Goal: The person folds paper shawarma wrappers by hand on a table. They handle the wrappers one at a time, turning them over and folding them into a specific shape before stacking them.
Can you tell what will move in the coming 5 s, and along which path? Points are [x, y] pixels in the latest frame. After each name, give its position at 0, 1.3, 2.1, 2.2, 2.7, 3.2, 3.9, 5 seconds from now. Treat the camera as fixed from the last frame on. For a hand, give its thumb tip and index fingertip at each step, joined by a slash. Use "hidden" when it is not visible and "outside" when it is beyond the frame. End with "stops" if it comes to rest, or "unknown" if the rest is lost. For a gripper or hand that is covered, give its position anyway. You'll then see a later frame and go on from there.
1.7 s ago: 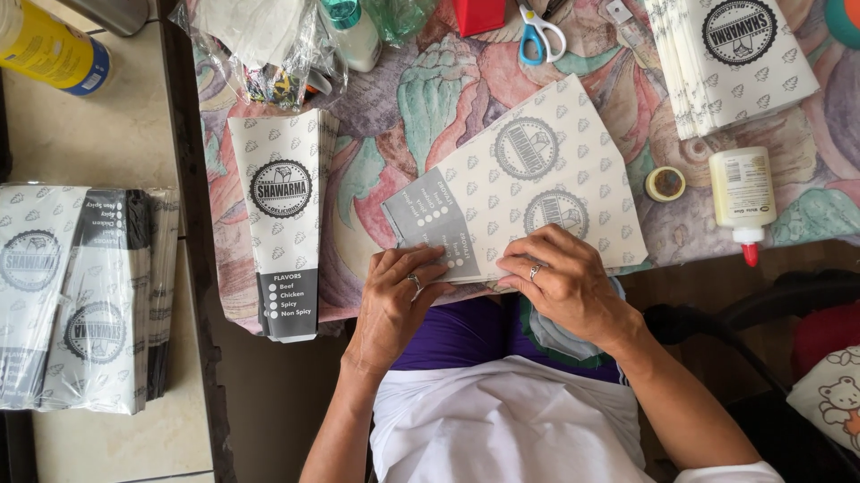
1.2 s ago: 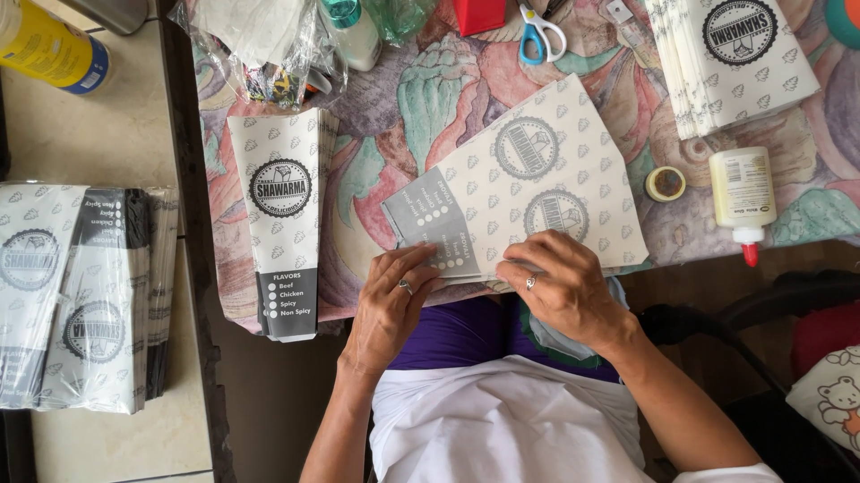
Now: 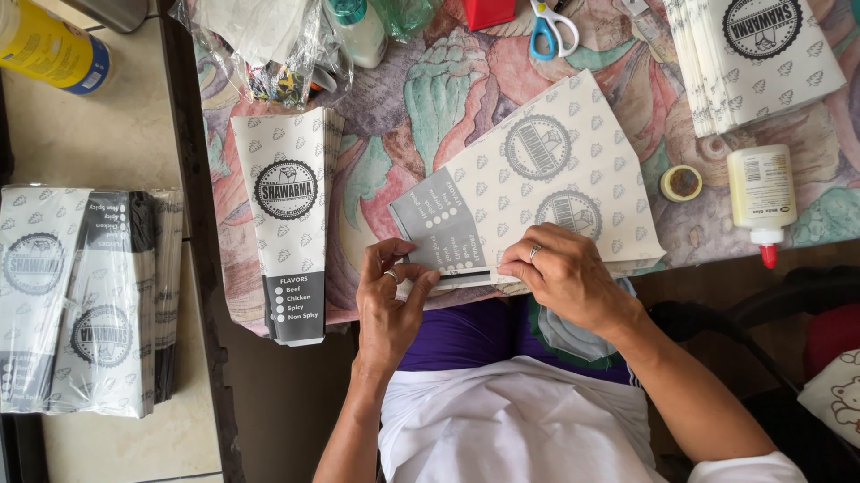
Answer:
small roll of yellowish tape: [680, 184] [680, 184] [680, 184] [680, 184] [680, 184] [680, 184] [680, 184] [557, 262]
left hand: [434, 269]/[426, 277] [430, 270]/[422, 273] [504, 319]/[505, 274] [503, 320]/[506, 273] [502, 320]/[519, 270] [505, 323]/[525, 270] [498, 304]/[523, 268] [481, 293]/[523, 268]
right hand: [500, 260]/[507, 266] [502, 262]/[511, 264] [552, 259]/[561, 259] [550, 259]/[560, 257] [557, 254]/[572, 259] [576, 258]/[592, 257] [619, 249]/[625, 250] [562, 277]/[562, 258]

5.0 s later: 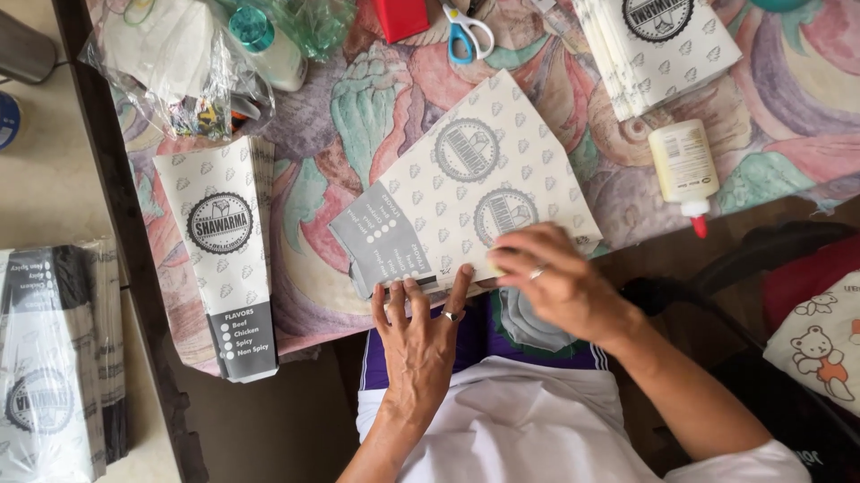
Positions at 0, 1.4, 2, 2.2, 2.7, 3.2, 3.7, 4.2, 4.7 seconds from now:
small roll of yellowish tape: [499, 260] [459, 272] hidden hidden hidden [318, 288] stops
left hand: [433, 300]/[466, 271] [478, 318]/[435, 271] [484, 290]/[477, 271] [406, 294]/[400, 279] [365, 286]/[360, 270] [381, 291]/[388, 293] [374, 283]/[378, 294] [351, 252]/[355, 239] [384, 164]/[384, 160]
right hand: [505, 274]/[501, 256] [443, 297]/[451, 242] [482, 277]/[480, 272] [480, 278]/[478, 267] [482, 281]/[478, 265] [479, 281]/[475, 263] [475, 267]/[474, 263] [477, 255]/[473, 257] [470, 259]/[467, 253]

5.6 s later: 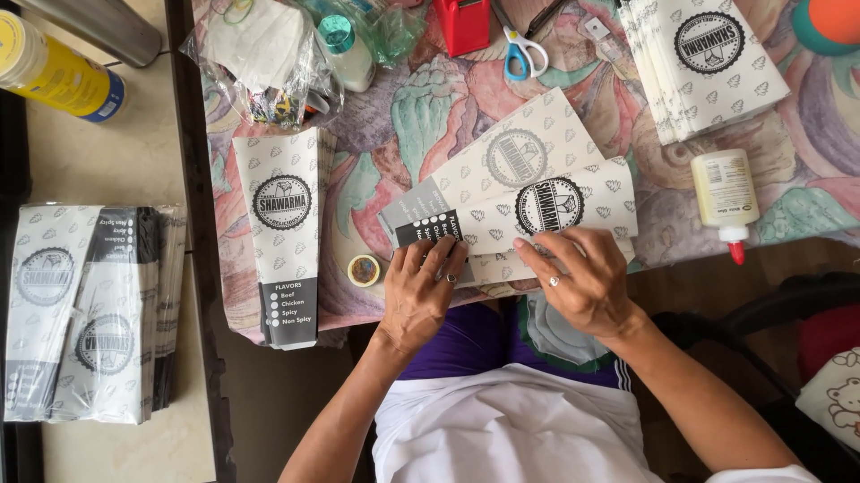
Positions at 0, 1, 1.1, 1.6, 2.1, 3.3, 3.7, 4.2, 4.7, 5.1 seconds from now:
small roll of yellowish tape: [363, 271] [363, 271] [363, 271] [363, 271] [363, 271] [363, 271] [363, 271] [363, 271] [345, 265] hidden
printed paper shawarma wrapper: [521, 217] [520, 230] [519, 230] [522, 231] [522, 231] [514, 234] [511, 234] [512, 235] [523, 235] [509, 231]
left hand: [470, 268]/[462, 248] [456, 260]/[460, 264] [456, 260]/[460, 264] [461, 261]/[462, 263] [447, 260]/[460, 252] [449, 250]/[461, 247] [476, 283]/[487, 249] [509, 290]/[503, 261] [509, 286]/[510, 256] [507, 289]/[503, 254]
right hand: [529, 253]/[522, 248] [558, 251]/[546, 257] [570, 250]/[562, 256] [577, 252]/[573, 252] [581, 240]/[579, 247] [602, 249]/[587, 249] [581, 267]/[580, 255] [465, 250]/[466, 243] [353, 269]/[360, 279] [471, 233]/[453, 229]

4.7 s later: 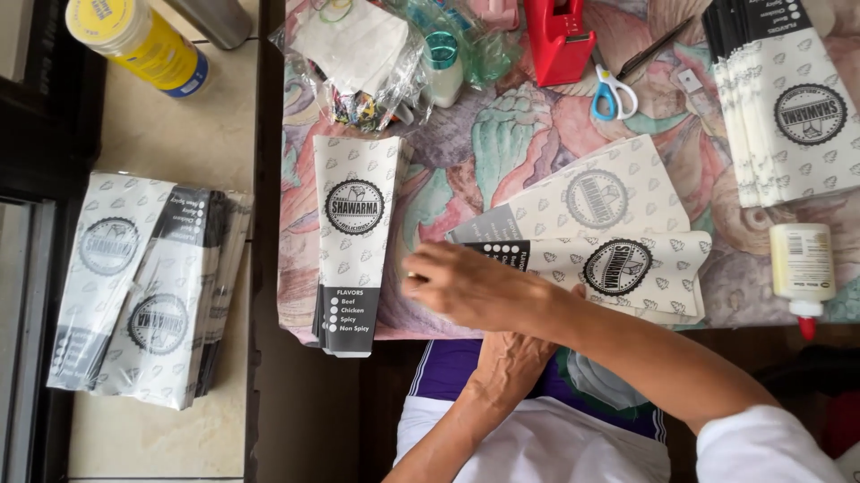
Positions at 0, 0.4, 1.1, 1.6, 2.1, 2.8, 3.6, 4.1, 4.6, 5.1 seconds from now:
small roll of yellowish tape: [414, 278] hidden hidden [663, 231] hidden hidden [713, 235] [740, 241] stops
printed paper shawarma wrapper: [591, 272] [589, 269] [593, 268] [590, 262] [594, 261] [595, 263] [594, 265] [594, 257] [618, 259] [608, 255]
left hand: [569, 320]/[575, 291] [572, 325]/[577, 290] [567, 330]/[575, 296] [574, 325]/[583, 287] [575, 323]/[573, 296] [582, 323]/[587, 287] [552, 299]/[578, 284] [530, 283]/[542, 284] [577, 269]/[564, 264] [556, 256]/[549, 253]
right hand: [427, 285]/[431, 295] [551, 266]/[535, 259] [483, 254]/[474, 238] [670, 242]/[664, 230] [492, 254]/[475, 251] [626, 249]/[619, 238] [705, 242]/[710, 226] [730, 250]/[726, 234] [604, 277]/[614, 264] [595, 272]/[595, 266]

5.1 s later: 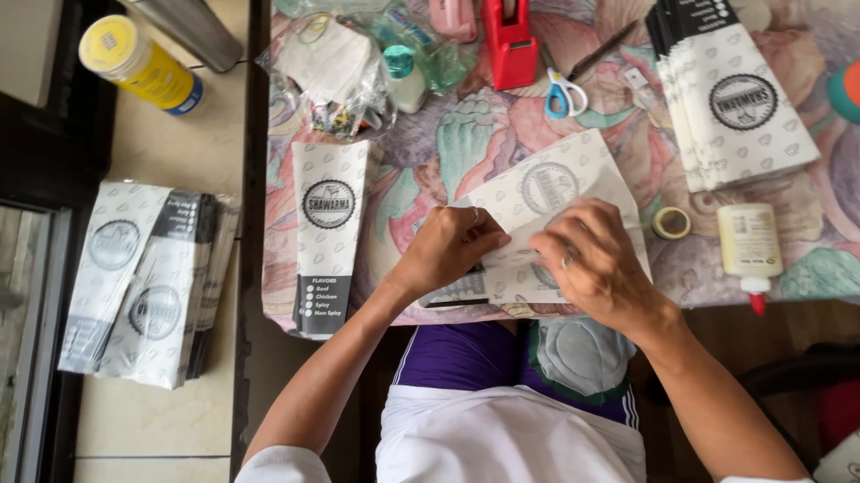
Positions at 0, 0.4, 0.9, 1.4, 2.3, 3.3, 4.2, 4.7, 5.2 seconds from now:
printed paper shawarma wrapper: [544, 235] [540, 202] [522, 191] [514, 166] [525, 196] [529, 206] hidden hidden hidden
printed paper shawarma wrapper: hidden hidden [545, 251] [668, 354] [533, 228] [546, 239] hidden hidden hidden
printed paper shawarma wrapper: hidden hidden hidden [570, 380] [570, 380] [620, 354] [556, 242] [538, 246] [542, 239]
left hand: [501, 239]/[497, 238] [469, 204]/[464, 206] [456, 185]/[453, 187] [466, 171]/[463, 181] [469, 230]/[471, 199] [546, 354]/[540, 319] [497, 245]/[483, 224] [499, 252]/[494, 252] [499, 242]/[493, 243]
right hand: [537, 253]/[533, 245] [546, 268]/[541, 268] [539, 274]/[526, 281] [725, 383]/[715, 356] [519, 251]/[519, 235] [577, 368]/[544, 345] [561, 248]/[547, 249] [539, 256]/[536, 237] [538, 245]/[533, 234]

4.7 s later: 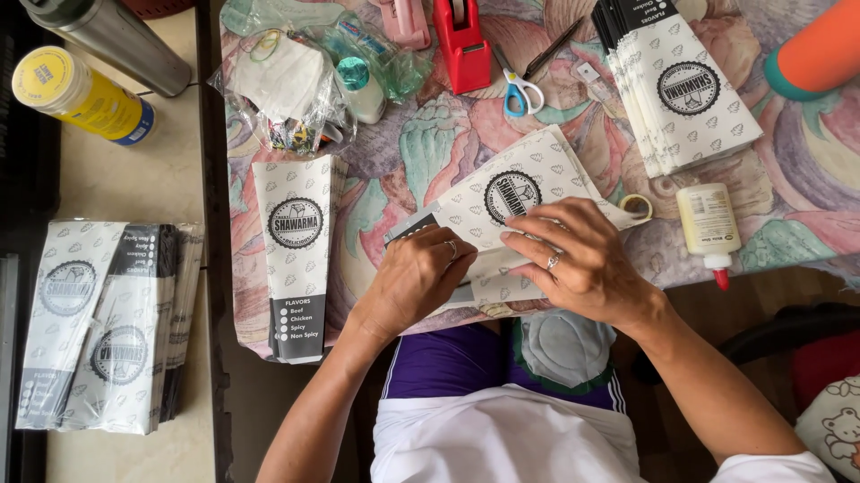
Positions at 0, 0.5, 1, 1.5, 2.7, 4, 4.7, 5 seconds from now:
printed paper shawarma wrapper: [508, 251] [510, 245] [522, 234] [500, 206] [487, 224] [506, 232] stops
printed paper shawarma wrapper: hidden hidden [497, 286] [624, 378] [498, 236] hidden hidden hidden
left hand: [473, 258]/[468, 258] [471, 249]/[465, 250] [459, 227]/[454, 232] [428, 175]/[417, 181] [434, 271]/[422, 224] [471, 249]/[458, 205] [474, 255]/[459, 205] [474, 257]/[457, 206]
right hand: [511, 259]/[507, 241] [509, 249]/[502, 239] [507, 264]/[505, 259] outside/[670, 428] [508, 274]/[481, 207] [473, 252]/[462, 201] [576, 212]/[591, 156] [551, 215]/[543, 185]

